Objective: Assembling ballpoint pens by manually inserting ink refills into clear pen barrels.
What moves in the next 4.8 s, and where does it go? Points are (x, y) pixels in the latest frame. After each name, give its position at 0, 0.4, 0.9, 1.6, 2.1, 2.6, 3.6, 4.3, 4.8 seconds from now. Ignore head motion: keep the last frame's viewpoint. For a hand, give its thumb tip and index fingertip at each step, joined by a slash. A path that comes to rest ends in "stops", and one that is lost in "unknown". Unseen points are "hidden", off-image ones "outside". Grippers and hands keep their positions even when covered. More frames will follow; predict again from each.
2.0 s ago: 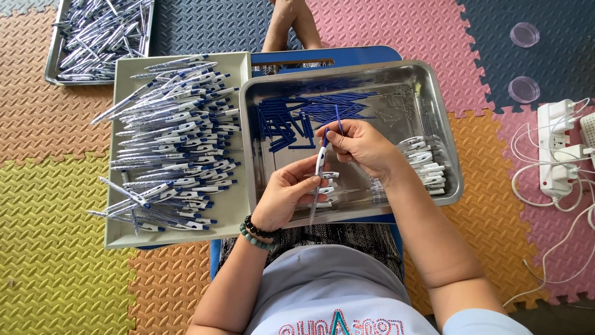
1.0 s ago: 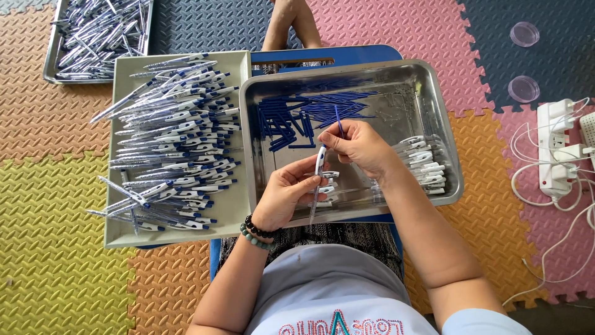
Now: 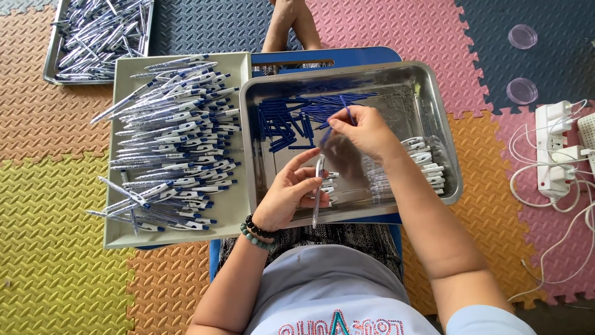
clear pen barrel with white clip: (318, 191) (314, 184) (315, 186) (303, 181) (300, 192) (300, 192) (300, 192) hidden hidden
thin blue ink refill: (348, 112) (328, 129) (329, 128) (402, 88) (414, 95) (427, 88) (407, 94) (338, 141) (335, 158)
clear pen barrel with white clip: hidden hidden hidden hidden hidden hidden (239, 157) (306, 176) (307, 177)
blue pen plunger: hidden hidden hidden hidden hidden hidden (220, 142) (299, 140) (300, 140)
left hand: (320, 180)/(318, 150) (310, 174)/(310, 151) (312, 175)/(312, 152) (303, 193)/(316, 179) (153, 186)/(152, 176) (190, 172)/(188, 155) (222, 151)/(224, 135) (306, 171)/(301, 143) (306, 172)/(301, 143)
right hand: (329, 122)/(330, 119) (321, 130)/(317, 132) (310, 148)/(314, 138) (389, 99)/(394, 92) (401, 95)/(408, 100) (416, 89)/(421, 91) (393, 96)/(397, 99) (318, 151)/(322, 145) (309, 164)/(316, 161)

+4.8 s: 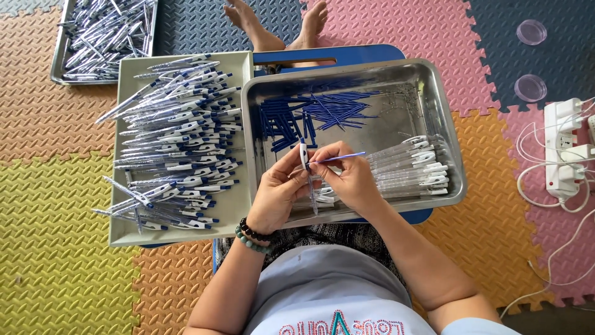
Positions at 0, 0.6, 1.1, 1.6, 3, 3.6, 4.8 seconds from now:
thin blue ink refill: (337, 158) (344, 165) (343, 167) (342, 169) (350, 160) (347, 129) (345, 131)
clear pen barrel with white clip: (309, 177) (312, 179) (310, 179) (309, 180) (308, 180) (312, 187) (303, 190)
blue pen plunger: (302, 140) (306, 141) (302, 142) (302, 142) (304, 140) (318, 150) (313, 151)
left hand: (308, 172)/(303, 143) (313, 172)/(308, 145) (308, 173)/(304, 146) (308, 175)/(304, 147) (309, 172)/(305, 144) (316, 181)/(316, 154) (305, 181)/(308, 154)
right hand: (311, 164)/(318, 161) (316, 168)/(322, 166) (315, 168)/(321, 167) (315, 170)/(321, 168) (321, 161)/(326, 158) (313, 145)/(320, 150) (311, 141)/(313, 145)

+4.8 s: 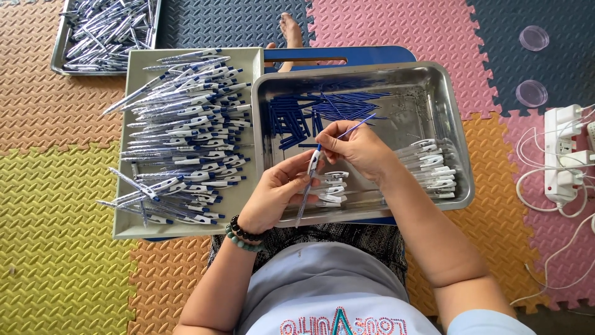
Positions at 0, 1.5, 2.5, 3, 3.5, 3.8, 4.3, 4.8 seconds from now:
thin blue ink refill: (351, 128) (339, 139) (351, 142) (377, 126) (400, 97) (463, 86) (393, 103) (379, 119)
clear pen barrel with white clip: (308, 186) (307, 187) (310, 196) (306, 200) (301, 179) (307, 187) stops
thin blue ink refill: hidden hidden (321, 151) (340, 130) (360, 94) (432, 74) hidden hidden
left hand: (310, 178)/(313, 151) (304, 176)/(303, 155) (306, 180)/(319, 159) (305, 179)/(315, 159) (308, 186)/(319, 166) (313, 193)/(327, 187) (301, 190)/(314, 179) (133, 169)/(135, 157)
right hand: (318, 137)/(319, 141) (308, 144)/(309, 160) (321, 143)/(317, 150) (345, 119)/(344, 125) (366, 83)/(366, 91) (432, 64)/(437, 71) (380, 92)/(379, 88) (368, 108)/(357, 98)

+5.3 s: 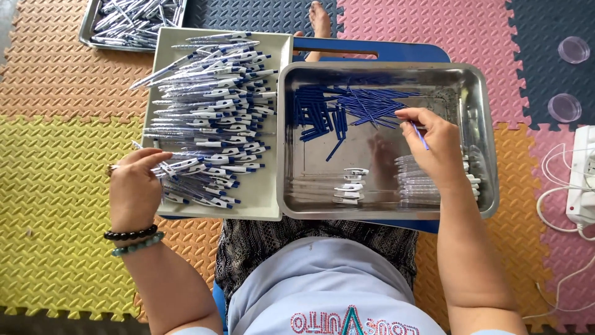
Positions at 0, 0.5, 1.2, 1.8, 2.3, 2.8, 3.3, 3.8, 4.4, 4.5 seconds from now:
thin blue ink refill: (418, 134) (425, 128) (399, 135) (375, 141) (376, 142) (373, 146) (372, 149) (368, 154) (394, 132) (396, 132)
clear pen barrel with white clip: (154, 161) (155, 147) (348, 150) (317, 146) (313, 147) (336, 158) (338, 159) (338, 160) (347, 170) (347, 171)
blue pen plunger: hidden hidden (343, 118) (315, 113) (312, 111) (332, 122) (334, 123) (333, 124) (357, 132) (359, 133)
left hand: (152, 169)/(170, 156) (159, 151)/(158, 139) (348, 154)/(345, 124) (318, 146)/(315, 118) (314, 144)/(310, 117) (338, 157)/(335, 131) (341, 158)/(336, 130) (342, 159)/(335, 132) (351, 167)/(351, 145) (352, 170)/(351, 147)
right hand: (405, 124)/(398, 115) (406, 125)/(407, 110) (367, 136)/(372, 131) (344, 144)/(351, 141) (342, 146)/(348, 143) (343, 148)/(352, 145) (342, 150)/(350, 146) (339, 152)/(347, 151) (361, 130)/(359, 128) (361, 129)/(356, 135)

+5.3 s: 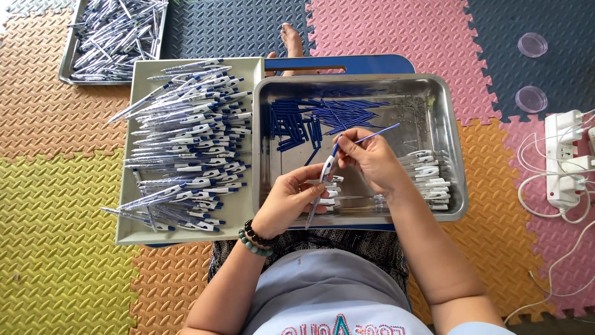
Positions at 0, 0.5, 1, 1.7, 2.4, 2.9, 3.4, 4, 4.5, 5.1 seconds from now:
thin blue ink refill: (373, 135) (381, 129) (360, 116) (367, 121) (400, 106) (395, 119) (415, 117) (463, 92) (442, 93) (402, 126)
clear pen barrel with white clip: (319, 191) (314, 193) (311, 186) (321, 208) (312, 189) (310, 196) stops
thin blue ink refill: hidden hidden hidden (335, 156) (347, 138) (345, 148) (358, 142) (417, 113) (407, 125) (407, 125)
left hand: (325, 186)/(327, 166) (318, 185)/(318, 157) (306, 176)/(305, 152) (322, 198)/(322, 159) (317, 197)/(328, 184) (327, 172)/(328, 169) (308, 168)/(311, 163) (270, 161)/(271, 149) (188, 181)/(187, 177) (194, 192)/(197, 182)
right hand: (339, 138)/(335, 142) (350, 130)/(344, 133) (330, 123)/(329, 124) (338, 122)/(337, 132) (367, 100)/(363, 111) (360, 115)/(358, 126) (381, 109)/(380, 120) (435, 85)/(437, 95) (420, 96)/(425, 98) (391, 138)/(390, 130)

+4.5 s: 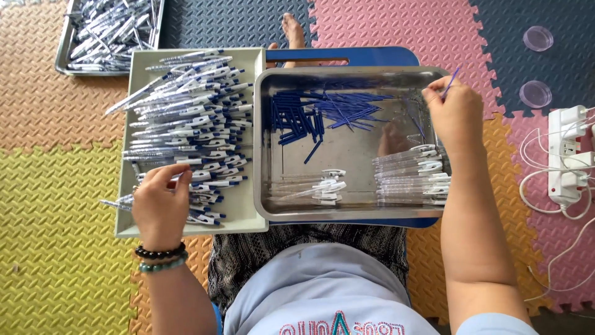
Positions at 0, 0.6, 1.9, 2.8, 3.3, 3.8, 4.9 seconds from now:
thin blue ink refill: (448, 86) (406, 120) (378, 119) (361, 138) (354, 146) (354, 150) (363, 155)
clear pen with white clip and blue plunger: hidden (162, 178) (222, 159) (311, 158) (315, 154) (316, 155) (316, 160)
left hand: (188, 173)/(187, 169) (193, 185)/(196, 174) (250, 159)/(254, 147) (318, 151)/(317, 133) (314, 152)/(315, 133) (315, 153)/(318, 134) (320, 155)/(319, 133)
right hand: (426, 88)/(431, 91) (395, 131)/(394, 124) (363, 136)/(368, 137) (327, 144)/(332, 139) (321, 149)/(329, 144) (322, 150)/(333, 148) (331, 147)/(342, 146)

